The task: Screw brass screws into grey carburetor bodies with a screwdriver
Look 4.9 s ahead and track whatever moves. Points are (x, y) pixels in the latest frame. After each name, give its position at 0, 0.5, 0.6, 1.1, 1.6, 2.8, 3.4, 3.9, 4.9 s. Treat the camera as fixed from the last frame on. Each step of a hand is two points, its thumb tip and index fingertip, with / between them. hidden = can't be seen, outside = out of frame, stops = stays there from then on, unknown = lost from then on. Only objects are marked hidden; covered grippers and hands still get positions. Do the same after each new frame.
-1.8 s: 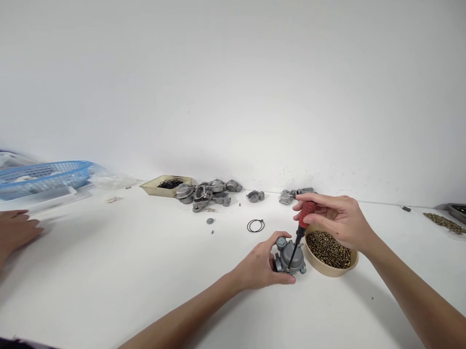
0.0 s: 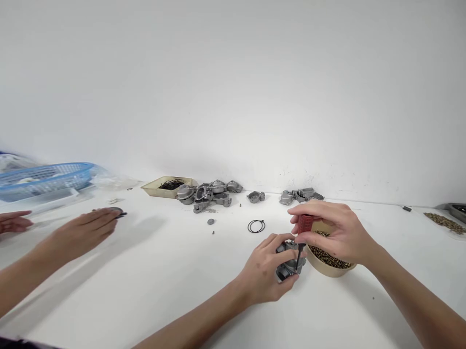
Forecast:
right hand: (297, 234)/(287, 217) (302, 230)/(290, 211) (305, 231)/(291, 214) (303, 233)/(291, 213) (303, 233)/(291, 216) (305, 233)/(293, 209) (302, 228)/(298, 211) (304, 227)/(297, 208) (302, 222)/(298, 212)

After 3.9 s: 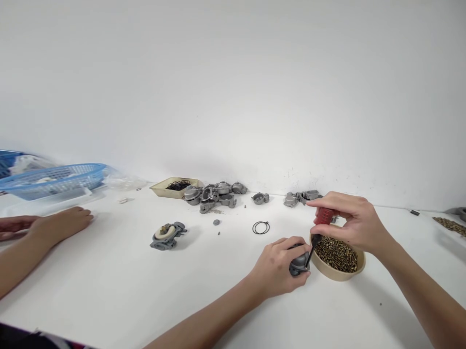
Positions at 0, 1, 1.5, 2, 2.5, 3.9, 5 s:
red-handled screwdriver: (317, 236) (312, 236) (311, 233) (313, 237) (364, 231) (343, 249) (343, 249)
grey carburetor with domed cover: (299, 262) (299, 261) (298, 258) (299, 259) (297, 261) (309, 293) (426, 236)
left hand: (305, 271)/(311, 253) (306, 271)/(311, 251) (305, 270)/(309, 250) (308, 271)/(311, 249) (308, 283)/(311, 246) (304, 293)/(316, 265) (286, 269)/(275, 271)
right hand: (311, 227)/(305, 207) (309, 221)/(306, 211) (306, 220)/(304, 205) (314, 233)/(310, 218) (376, 229)/(389, 227) (320, 293)/(300, 286) (409, 229)/(429, 224)

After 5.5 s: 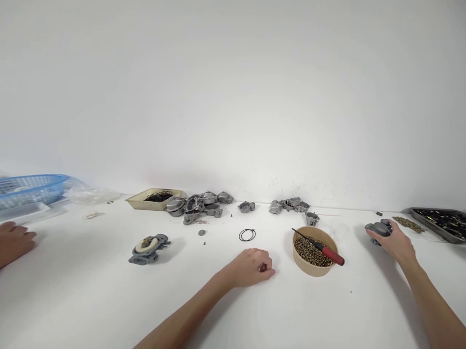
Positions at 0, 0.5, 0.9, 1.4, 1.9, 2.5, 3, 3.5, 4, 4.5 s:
grey carburetor body with white float: (149, 249) (149, 249) (149, 249) (149, 249) (203, 254) (273, 260) (272, 260) (282, 259) stops
left hand: (269, 271)/(262, 276) (271, 271)/(261, 277) (271, 272)/(262, 277) (172, 222)/(154, 223) unknown
right hand: (368, 226)/(385, 221) (373, 217)/(396, 214) (318, 250)/(312, 242) (323, 248)/(312, 241) stops

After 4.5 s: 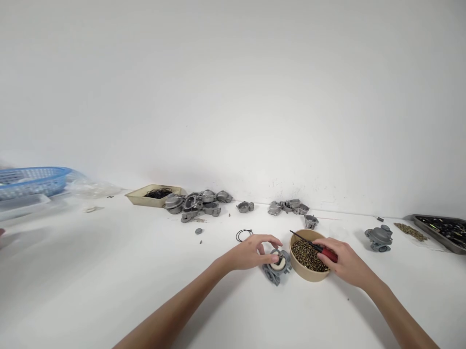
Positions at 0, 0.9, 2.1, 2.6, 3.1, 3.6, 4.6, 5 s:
red-handled screwdriver: (317, 247) (315, 247) (315, 248) (315, 248) (315, 248) (315, 248) (333, 228) (336, 234)
grey domed carburetor cover: (245, 207) (245, 207) (273, 220) (292, 254) (278, 254) (278, 260) stops
left hand: (279, 259)/(282, 248) (273, 264)/(271, 258) (274, 214)/(271, 210) (287, 249)/(295, 242) (271, 285)/(274, 257) (274, 284)/(275, 253) (271, 279)/(269, 244) (275, 278)/(274, 246)
right hand: (319, 251)/(310, 246) (318, 252)/(311, 245) (310, 259)/(306, 241) (300, 266)/(296, 251) (288, 264)/(278, 250) (300, 258)/(290, 249) (344, 232)/(345, 226) (348, 236)/(347, 230)

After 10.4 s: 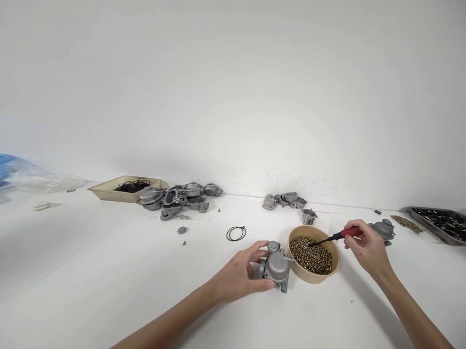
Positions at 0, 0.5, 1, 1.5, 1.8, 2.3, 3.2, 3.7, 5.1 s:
red-handled screwdriver: (337, 237) (339, 235) (342, 234) (334, 241) (322, 247) (319, 247) (341, 228) (341, 232) (337, 235)
small brass screw: hidden hidden (308, 243) (293, 255) (278, 263) (275, 263) (268, 266) (266, 270) (267, 271)
left hand: (275, 286)/(273, 246) (274, 286)/(273, 245) (271, 271)/(274, 239) (274, 269)/(277, 253) (279, 271)/(280, 257) (273, 265)/(279, 265) (267, 270)/(269, 269) (267, 276)/(268, 272) (266, 275)/(268, 272)
right hand: (347, 236)/(345, 230) (350, 235)/(349, 229) (353, 231)/(353, 226) (349, 236)/(349, 231) (338, 241)/(336, 236) (335, 241)/(332, 237) (353, 226)/(354, 222) (351, 230)/(351, 224) (346, 233)/(346, 228)

